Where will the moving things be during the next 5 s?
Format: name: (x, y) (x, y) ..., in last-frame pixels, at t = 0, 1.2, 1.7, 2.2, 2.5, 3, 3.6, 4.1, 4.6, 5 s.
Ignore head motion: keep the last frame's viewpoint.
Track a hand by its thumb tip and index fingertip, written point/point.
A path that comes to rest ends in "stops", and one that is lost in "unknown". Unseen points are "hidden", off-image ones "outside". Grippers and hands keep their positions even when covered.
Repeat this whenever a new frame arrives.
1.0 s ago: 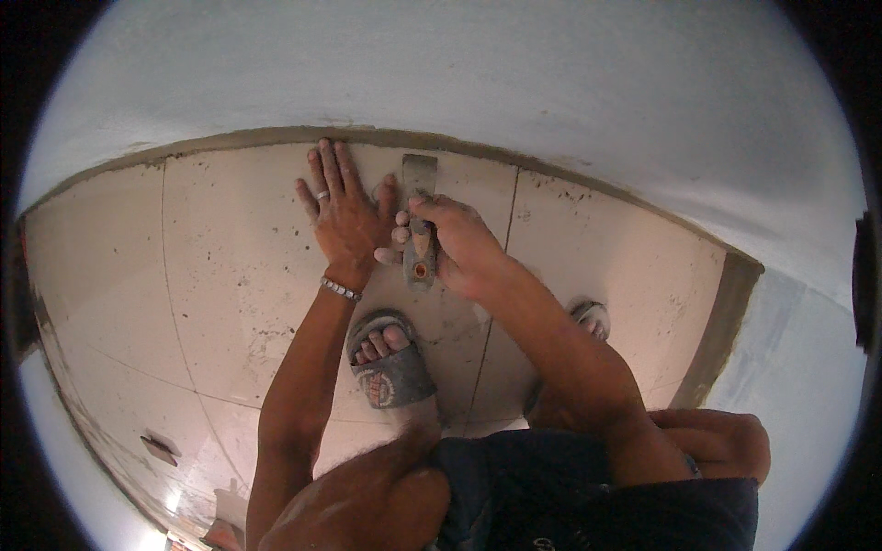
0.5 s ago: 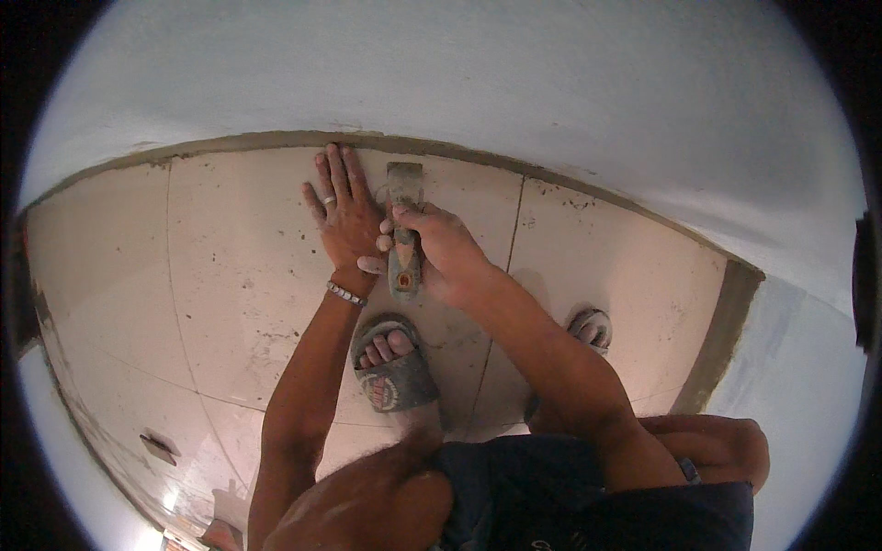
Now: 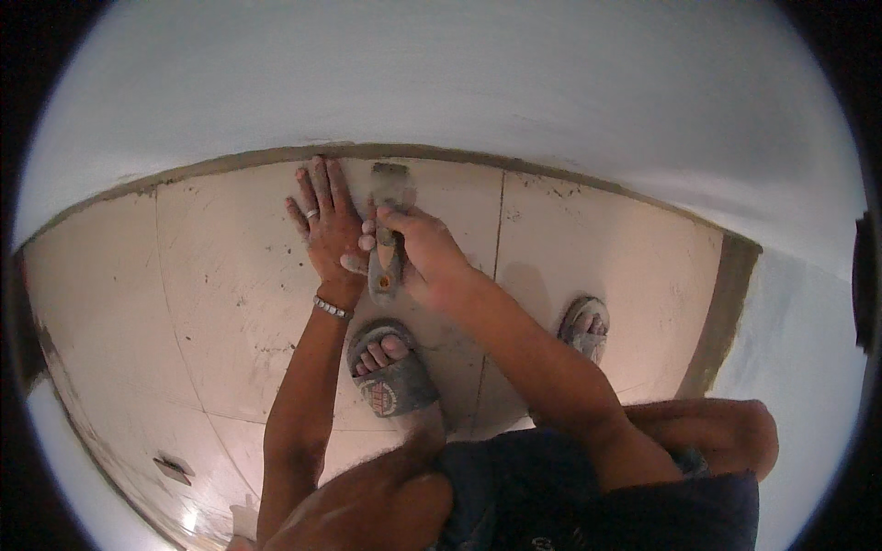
mortar-stained putty knife with gray and orange handle: (387, 231) (597, 247) (442, 258) (398, 226) (395, 224) (416, 222) (397, 226) (389, 225) (456, 223) (454, 231)
left hand: (365, 199)/(331, 161) (526, 244)/(544, 217) (268, 220)/(264, 189) (356, 209)/(355, 175) (355, 211)/(355, 177) (371, 209)/(380, 177) (375, 211)/(377, 173) (365, 204)/(362, 173) (401, 211)/(419, 181) (407, 211)/(420, 179)
right hand: (386, 203)/(375, 208) (596, 238)/(588, 238) (441, 257)/(436, 260) (394, 200)/(384, 211) (392, 196)/(381, 209) (415, 193)/(402, 202) (397, 196)/(385, 205) (391, 197)/(380, 205) (453, 198)/(442, 203) (460, 202)/(450, 208)

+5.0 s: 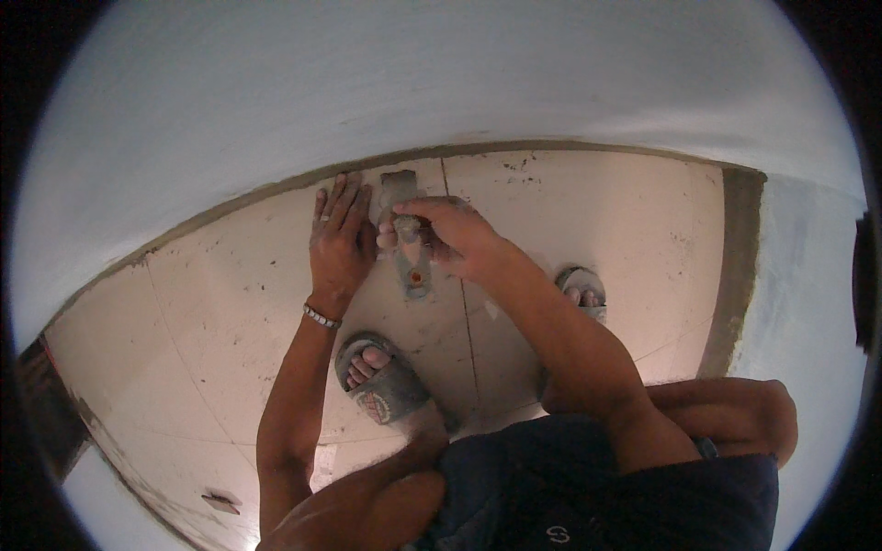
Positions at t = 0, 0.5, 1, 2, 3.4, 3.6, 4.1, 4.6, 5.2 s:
mortar-stained putty knife with gray and orange handle: (408, 231) (606, 231) (517, 235) (345, 235) (301, 247) (285, 261) (279, 248) (272, 258) (263, 265)
left hand: (365, 221)/(368, 187) (517, 218)/(539, 190) (199, 299)/(193, 276) (322, 198)/(338, 208) (280, 212)/(292, 222) (244, 250)/(262, 243) (296, 295)/(263, 280) (277, 301)/(252, 292) (263, 309)/(238, 299)
right hand: (407, 201)/(399, 209) (602, 245)/(594, 236) (518, 247)/(506, 225) (329, 214)/(322, 227) (287, 227)/(276, 242) (278, 236)/(267, 248) (277, 215)/(273, 230) (275, 209)/(270, 221) (263, 218)/(259, 225)

